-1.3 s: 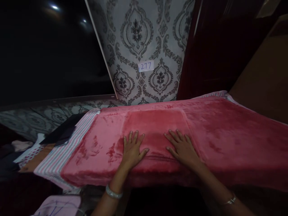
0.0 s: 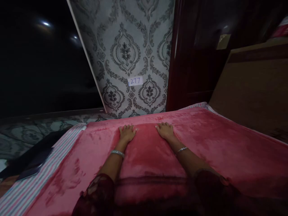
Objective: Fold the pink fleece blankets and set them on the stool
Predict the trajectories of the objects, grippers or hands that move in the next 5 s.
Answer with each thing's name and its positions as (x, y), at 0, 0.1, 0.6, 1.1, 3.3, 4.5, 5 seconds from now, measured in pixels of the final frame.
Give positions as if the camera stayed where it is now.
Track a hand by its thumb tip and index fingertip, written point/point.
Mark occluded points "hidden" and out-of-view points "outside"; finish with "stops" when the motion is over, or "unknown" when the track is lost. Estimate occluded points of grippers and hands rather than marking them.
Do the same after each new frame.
left hand: (136, 129)/(133, 125) (134, 129)/(131, 127) (129, 129)/(130, 127) (135, 134)/(133, 128) (111, 171)/(107, 162) (107, 177)/(105, 164) (110, 155)/(108, 149)
right hand: (156, 126)/(158, 125) (157, 127)/(158, 126) (158, 127)/(159, 127) (159, 133)/(160, 127) (191, 165)/(189, 151) (192, 164)/(190, 152) unknown

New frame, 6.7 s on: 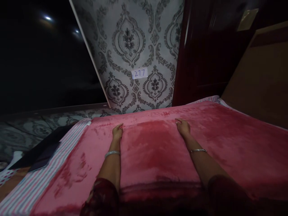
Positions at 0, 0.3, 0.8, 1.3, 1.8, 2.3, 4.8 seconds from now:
left hand: (123, 129)/(122, 124) (124, 123)/(121, 119) (148, 136)/(145, 127) (131, 149)/(131, 139) (153, 193)/(157, 171) (143, 183)/(152, 172) (122, 125)/(121, 128)
right hand: (177, 122)/(175, 119) (173, 120)/(174, 116) (160, 131)/(160, 124) (186, 145)/(181, 135) (177, 186)/(169, 166) (184, 180)/(173, 165) (177, 120)/(176, 121)

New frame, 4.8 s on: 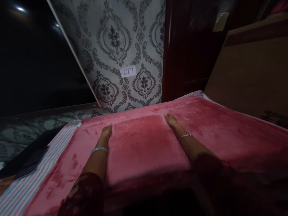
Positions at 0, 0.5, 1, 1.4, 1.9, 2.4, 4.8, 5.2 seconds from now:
left hand: (112, 124)/(112, 126) (111, 144)/(105, 137) (107, 143)/(102, 138) (106, 151)/(106, 146) (104, 151)/(103, 149) (104, 167)/(102, 167) (103, 142)/(99, 138) (135, 124)/(132, 118)
right hand: (165, 114)/(164, 116) (169, 130)/(170, 122) (170, 129)/(171, 124) (171, 136)/(172, 129) (173, 136)/(174, 132) unknown

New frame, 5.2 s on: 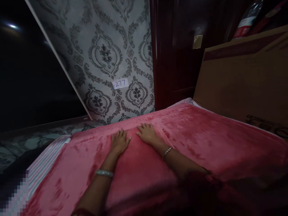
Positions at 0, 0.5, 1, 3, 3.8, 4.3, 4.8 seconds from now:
folded pink fleece blanket: (137, 157) (137, 157) (137, 157) (137, 157) (136, 155) (135, 151) (131, 108)
left hand: (130, 137)/(127, 131) (131, 140)/(127, 134) (117, 138)/(113, 136) (102, 136)/(102, 133) (79, 188)/(78, 175) (66, 181)/(66, 168) unknown
right hand: (137, 132)/(137, 127) (139, 134)/(139, 131) (145, 131)/(146, 130) (154, 123)/(153, 123) (184, 150)/(182, 142) (190, 134)/(189, 128) (170, 95)/(171, 89)

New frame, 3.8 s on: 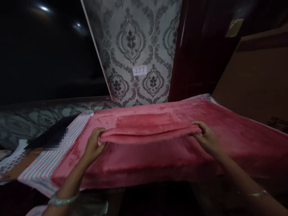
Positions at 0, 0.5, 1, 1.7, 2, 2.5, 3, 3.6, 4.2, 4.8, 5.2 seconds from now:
folded pink fleece blanket: (148, 128) (150, 122) (148, 91) (149, 127) (145, 126) stops
left hand: (107, 139)/(106, 132) (105, 128)/(102, 122) unknown
right hand: (190, 130)/(190, 124) (200, 114)/(200, 111) (187, 82)/(190, 76) (189, 139)/(184, 134) (182, 131)/(179, 126) (152, 130)/(152, 121) (151, 130)/(151, 120) (152, 128)/(152, 120) (153, 122)/(153, 116) (160, 116)/(161, 112) (160, 117)/(161, 113)

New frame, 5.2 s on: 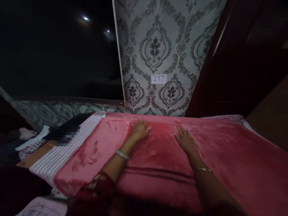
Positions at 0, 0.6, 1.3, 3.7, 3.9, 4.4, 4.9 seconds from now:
left hand: (149, 129)/(146, 123) (146, 129)/(142, 124) (159, 159)/(158, 146) unknown
right hand: (174, 134)/(176, 128) (175, 133)/(176, 128) (164, 153)/(163, 143) (183, 129)/(185, 130) (182, 128)/(184, 129) (184, 131)/(187, 131) (170, 128)/(169, 122)

